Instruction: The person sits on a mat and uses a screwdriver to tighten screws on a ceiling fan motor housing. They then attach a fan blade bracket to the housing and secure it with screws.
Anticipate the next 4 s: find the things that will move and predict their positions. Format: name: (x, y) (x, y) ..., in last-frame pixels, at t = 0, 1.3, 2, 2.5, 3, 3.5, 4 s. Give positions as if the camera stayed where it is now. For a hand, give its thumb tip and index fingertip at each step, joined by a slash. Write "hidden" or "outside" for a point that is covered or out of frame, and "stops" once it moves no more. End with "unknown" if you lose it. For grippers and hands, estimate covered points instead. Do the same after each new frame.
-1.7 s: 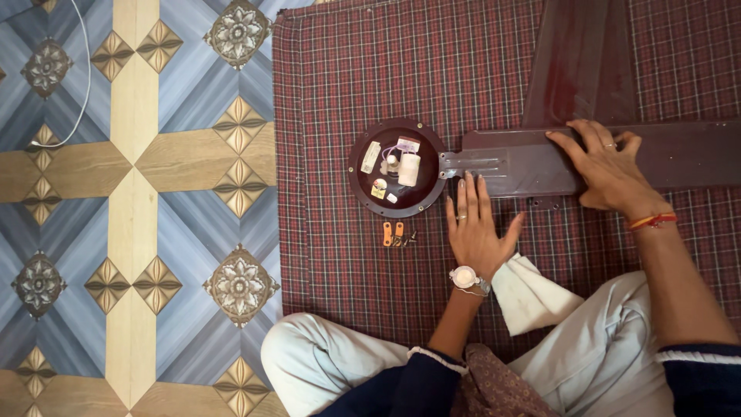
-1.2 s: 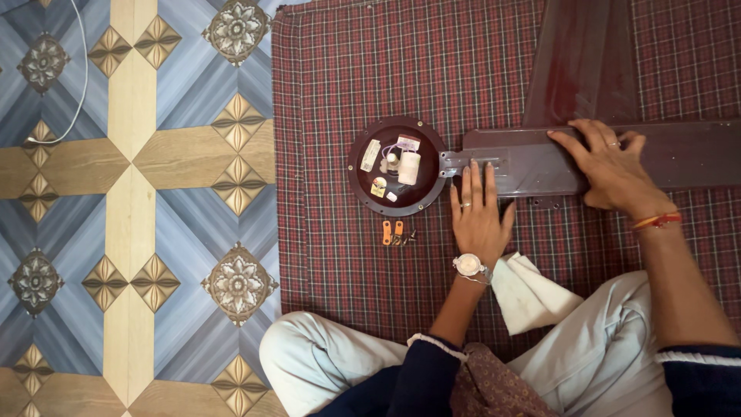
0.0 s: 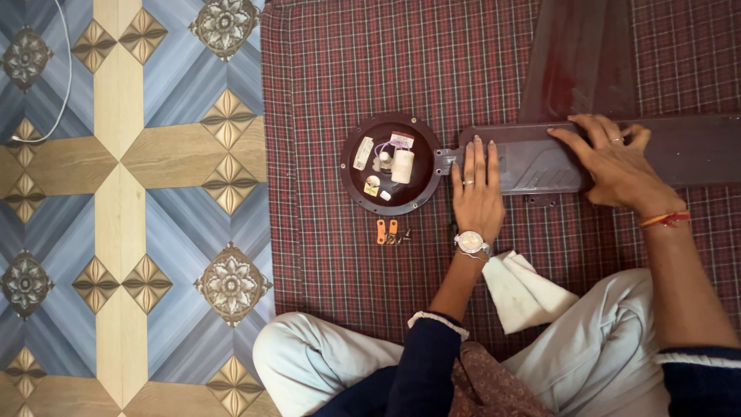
right hand: (598, 198)/(552, 135) (601, 195)/(550, 136) (596, 200)/(550, 137) (597, 198)/(550, 138) (597, 196)/(549, 139) (592, 204)/(549, 143) (579, 210)/(551, 142)

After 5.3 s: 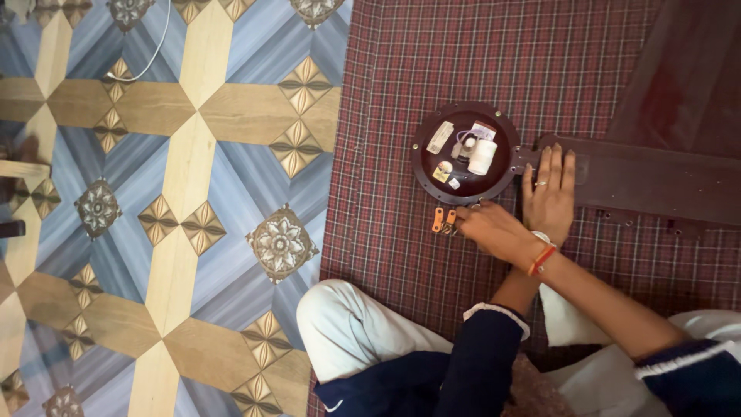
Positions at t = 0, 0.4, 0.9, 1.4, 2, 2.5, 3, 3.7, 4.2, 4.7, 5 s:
small metal screw: (456, 224) (573, 186) (515, 158) (519, 165) (516, 165) hidden hidden hidden hidden hidden hidden
small metal screw: hidden hidden hidden hidden hidden hidden hidden hidden (462, 221) (524, 146) (522, 146)
left hand: (559, 189)/(559, 151) (568, 193)/(564, 154) (582, 186)/(570, 157) (581, 185)/(573, 156) (576, 176)/(568, 157) (579, 181)/(570, 164) (576, 177)/(570, 160) (577, 181)/(572, 154) (572, 183)/(572, 150) (583, 183)/(573, 155) (581, 181)/(576, 155)
right hand: (529, 184)/(532, 159) (578, 181)/(576, 162) (527, 161)/(519, 150) (526, 164)/(518, 157) (530, 170)/(518, 164) (516, 178)/(524, 167) (531, 173)/(525, 168) (516, 192)/(533, 169) (531, 195)/(537, 163) (534, 147)/(525, 137) (536, 148)/(522, 137)

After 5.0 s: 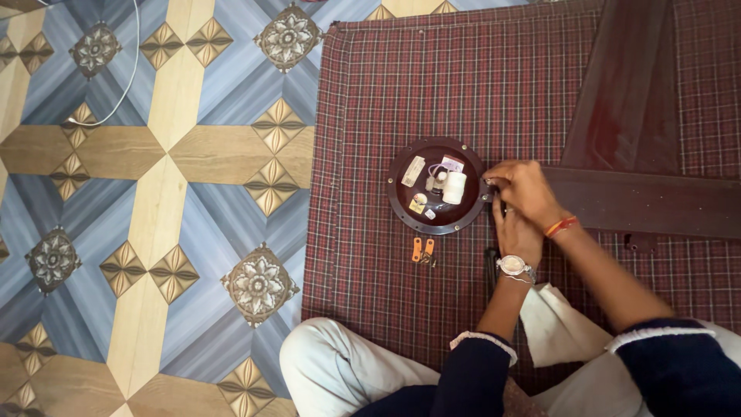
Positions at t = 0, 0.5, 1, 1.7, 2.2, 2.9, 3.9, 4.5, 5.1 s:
black-handled screwdriver: (491, 269) (491, 269) (491, 269) (491, 269) (491, 269) hidden (491, 281) (502, 284) (488, 306)
left hand: (541, 211)/(535, 188) (539, 211)/(535, 192) (538, 211)/(534, 191) (538, 208)/(535, 191) (540, 211)/(532, 187) (525, 222)/(529, 178) (467, 265)/(472, 237) (483, 290)/(493, 262) (487, 338)/(487, 281)
right hand: (499, 182)/(486, 172) (498, 177)/(485, 173) (504, 180)/(487, 174) (494, 184)/(490, 178) (480, 185)/(493, 185) (531, 321)/(526, 309) (504, 323)/(484, 310) (499, 317)/(487, 301) (513, 288)/(511, 293)

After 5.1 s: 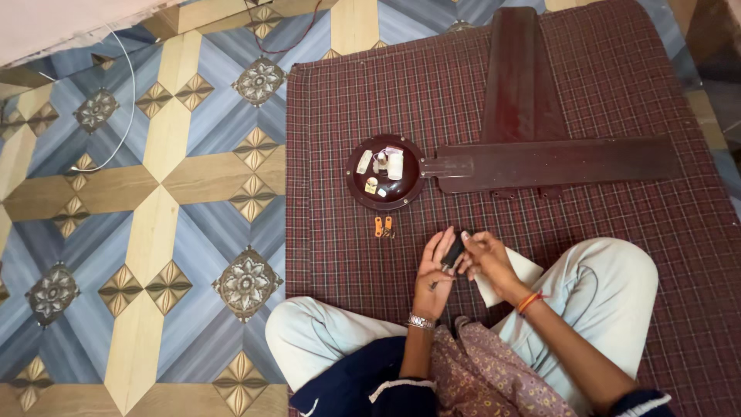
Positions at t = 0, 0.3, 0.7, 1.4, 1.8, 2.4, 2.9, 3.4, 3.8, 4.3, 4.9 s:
black-handled screwdriver: (450, 258) (466, 260) (474, 243) (458, 108) (448, 116) (443, 123) (443, 122) (445, 120) (444, 125) (445, 124) (451, 130)
left hand: (450, 276)/(443, 232) (457, 264)/(453, 230) (445, 208)/(439, 190) (471, 194)/(456, 169) (466, 193)/(456, 168) stops
right hand: (467, 238)/(468, 245) (483, 235)/(477, 242) (501, 222)/(493, 223) (471, 96)/(470, 79) (458, 112)/(450, 90) (452, 122)/(443, 99) (452, 126)/(442, 99) (448, 131)/(429, 109) (443, 131)/(443, 107) (440, 126)/(443, 107) (443, 129)/(460, 127)

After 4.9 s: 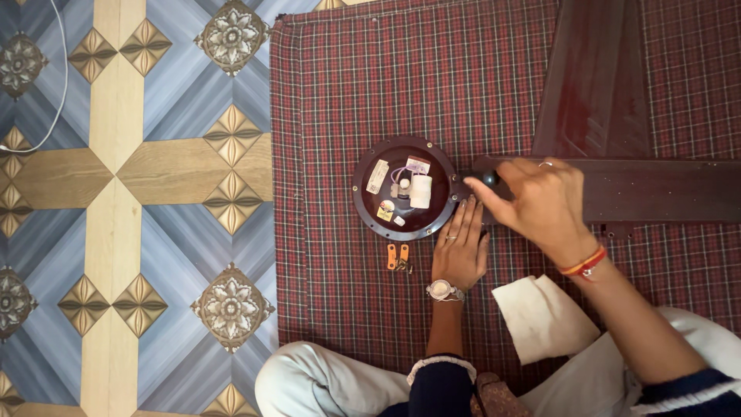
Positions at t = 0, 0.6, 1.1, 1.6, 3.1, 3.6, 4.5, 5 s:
black-handled screwdriver: (484, 178) (476, 182) (469, 182) (471, 180) (470, 179) (469, 178) (485, 164) (473, 178)
right hand: (473, 181)/(497, 176) (482, 199)/(477, 165) (456, 200)/(476, 183) (473, 192)/(476, 163) (480, 196)/(478, 174) (458, 193)/(481, 172) (478, 166)/(497, 136) (489, 196)/(466, 178)

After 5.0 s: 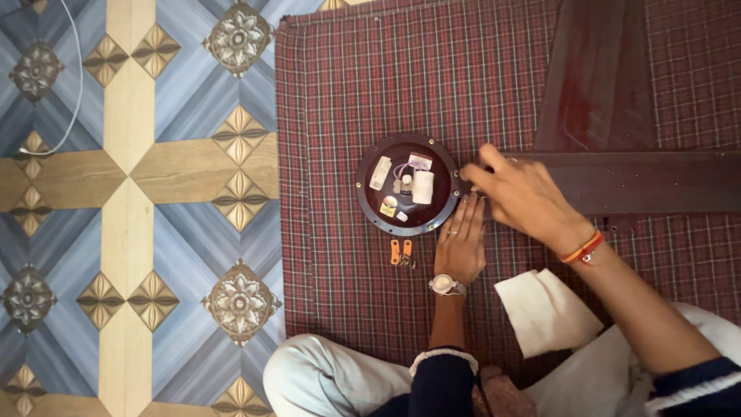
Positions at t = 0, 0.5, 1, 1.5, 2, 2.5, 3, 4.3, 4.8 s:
black-handled screwdriver: (475, 174) (475, 168) (460, 167) (465, 165) (459, 170) (469, 158) (463, 165) (458, 181) (466, 178)
right hand: (491, 192)/(468, 174) (477, 186)/(480, 159) (485, 185)/(445, 171) (470, 168)/(476, 162) (476, 187)/(459, 177) (478, 162)/(471, 163) (472, 172)/(470, 168) (462, 180)/(469, 180) (470, 178)/(472, 170)

